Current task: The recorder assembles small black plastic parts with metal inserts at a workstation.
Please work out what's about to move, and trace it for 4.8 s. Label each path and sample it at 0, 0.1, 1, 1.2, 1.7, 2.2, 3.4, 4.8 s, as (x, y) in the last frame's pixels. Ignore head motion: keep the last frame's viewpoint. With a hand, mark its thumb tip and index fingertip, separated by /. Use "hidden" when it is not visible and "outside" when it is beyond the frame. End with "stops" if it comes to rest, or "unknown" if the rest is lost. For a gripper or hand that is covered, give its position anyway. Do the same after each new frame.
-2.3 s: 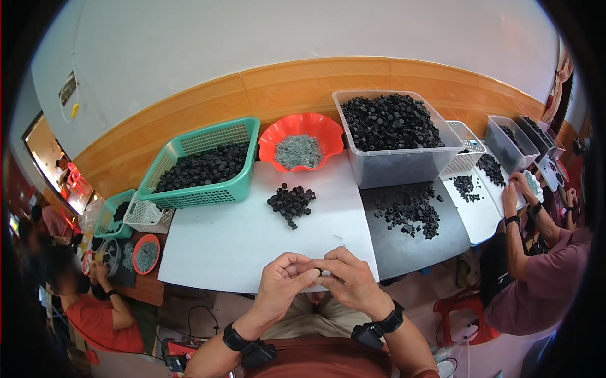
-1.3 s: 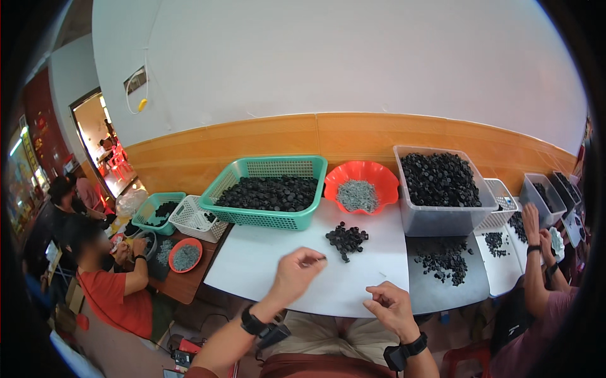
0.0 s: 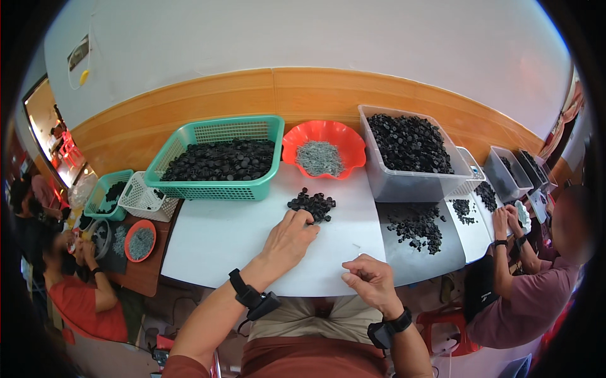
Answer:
small black plastic wheel: (311, 223) (312, 226) (329, 258) (331, 256) (338, 260) (333, 263) (328, 261) (331, 258)
thin metal pin: (357, 246) (357, 246) (354, 243) (354, 245) (340, 258) hidden hidden hidden
left hand: (312, 238)/(316, 228) (311, 239)/(313, 230) (327, 261)/(327, 254) (331, 264)/(333, 254) (334, 265)/(337, 259) (328, 262)/(333, 260) (322, 260)/(328, 255) (322, 253)/(328, 249)
right hand: (344, 276)/(343, 268) (343, 276)/(341, 268) (361, 249)/(359, 243) (361, 250)/(360, 243) (344, 260)/(344, 253) (337, 266)/(334, 259) (333, 263)/(334, 259) (328, 264)/(329, 248)

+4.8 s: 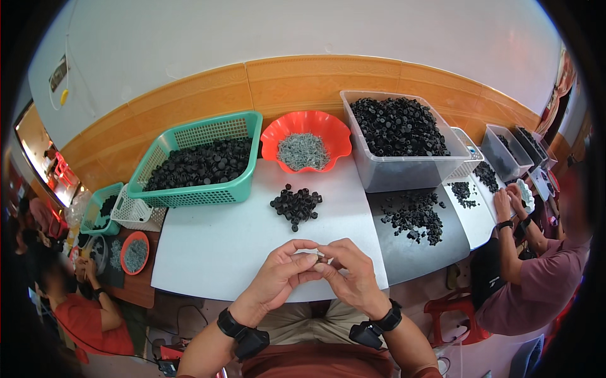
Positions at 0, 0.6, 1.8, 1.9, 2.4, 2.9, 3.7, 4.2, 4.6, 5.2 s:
small black plastic wheel: (319, 260) (321, 257) (333, 253) (333, 253) (334, 252) (334, 252) (329, 256) (326, 258) (321, 259) (322, 262)
small black plastic wheel: hidden hidden (285, 210) (285, 210) (278, 235) (277, 238) (305, 254) (310, 256) (312, 258) (318, 261)
left hand: (309, 255)/(316, 250) (311, 256)/(317, 251) (285, 214)/(283, 205) (284, 215)/(283, 206) (275, 239)/(276, 233) (273, 243)/(273, 235) (295, 252)/(304, 245) (299, 255)/(308, 247) (301, 257)/(310, 248) (307, 262)/(317, 253)
right hand: (316, 266)/(316, 250) (320, 264)/(320, 252) (331, 257)/(334, 246) (331, 257)/(335, 246) (332, 258)/(336, 246) (332, 258)/(335, 246) (328, 261)/(330, 249) (327, 263)/(328, 250) (324, 265)/(325, 251) (323, 268)/(324, 256)

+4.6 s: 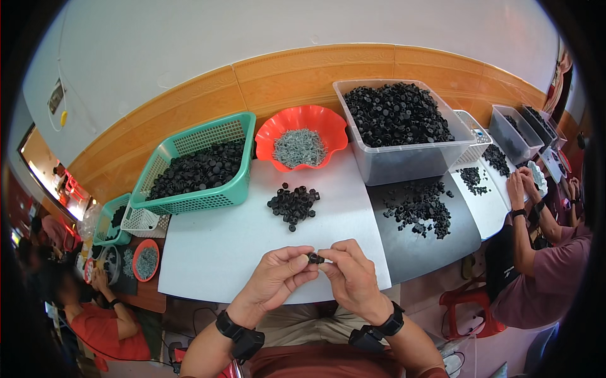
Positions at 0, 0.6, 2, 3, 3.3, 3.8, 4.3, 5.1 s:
small black plastic wheel: (320, 259) (322, 262) (323, 266) (327, 272) (327, 277) (328, 277) (331, 275) (332, 269)
small black plastic wheel: (312, 258) (317, 261) (320, 265) (323, 271) (324, 276) (325, 277) (328, 275) (330, 269)
left hand: (300, 257)/(310, 248) (307, 262)/(318, 252) (313, 265)/(322, 256) (316, 269)/(320, 257) (316, 274)/(318, 257) (318, 274)/(321, 260) (320, 272)/(323, 260) (322, 268)/(326, 261)
right hand: (323, 265)/(323, 251) (323, 268)/(322, 256) (326, 270)/(324, 259) (321, 279)/(318, 258) (318, 288)/(316, 268) (317, 288)/(320, 274) (319, 285)/(321, 274) (322, 278)/(322, 269)

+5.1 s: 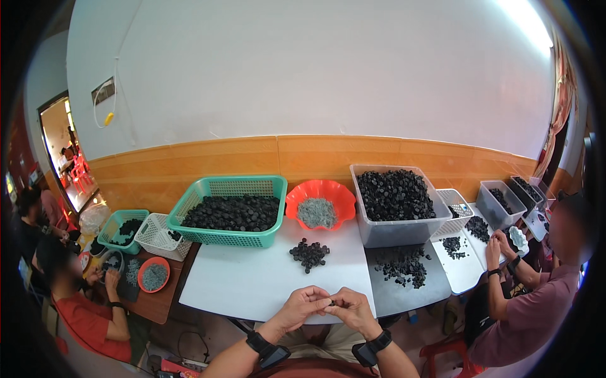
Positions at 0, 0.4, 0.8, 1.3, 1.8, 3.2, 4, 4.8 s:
left hand: (326, 300)/(329, 297) (328, 298)/(331, 293) (327, 297)/(330, 290) (244, 244)/(240, 240) (220, 238)/(217, 232) (306, 277)/(306, 269) (309, 279)/(310, 274) (310, 280)/(313, 274)
right hand: (324, 309)/(325, 302) (327, 308)/(327, 297) (328, 306)/(327, 294) (332, 304)/(331, 296) (334, 305)/(333, 298) (330, 306)/(329, 300) (332, 305)/(331, 298) (339, 248)/(339, 241)

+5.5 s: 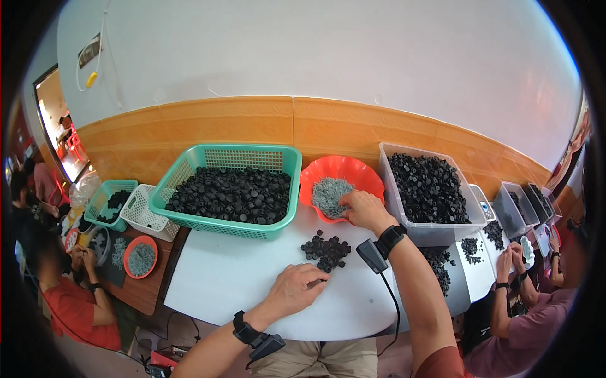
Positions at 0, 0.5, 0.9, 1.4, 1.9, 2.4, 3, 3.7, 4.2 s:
thin metal pin: hidden hidden hidden (353, 233) (340, 284) (335, 284) (331, 287) hidden hidden
right hand: (348, 211)/(344, 205) (352, 205)/(350, 204) (356, 201)/(357, 200) (357, 234)/(354, 230) (344, 283)/(340, 276) (338, 288)/(336, 282) (334, 290)/(332, 284) (332, 290)/(332, 286) (336, 293)/(333, 285)

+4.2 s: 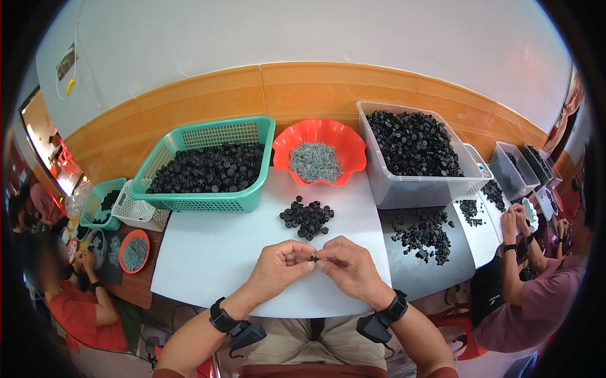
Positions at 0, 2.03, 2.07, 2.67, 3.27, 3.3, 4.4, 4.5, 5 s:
small black plastic wheel: (314, 258) (329, 248) (329, 248) (332, 247) (333, 246) (333, 246) (321, 255) (321, 256) (317, 259)
small black plastic wheel: hidden (298, 236) (298, 236) (302, 241) (306, 250) (306, 250) (305, 254) stops
left hand: (313, 265)/(315, 252) (296, 244)/(297, 232) (296, 244)/(298, 233) (302, 248)/(299, 245) (303, 255)/(307, 244) (303, 255)/(307, 244) (294, 253)/(301, 245) stops
right hand: (321, 264)/(316, 255) (328, 255)/(334, 242) (329, 255)/(335, 242) (331, 254)/(337, 241) (332, 253)/(336, 242) (332, 253)/(336, 242) (323, 262)/(324, 250) (322, 263)/(324, 251) (319, 265)/(319, 253)

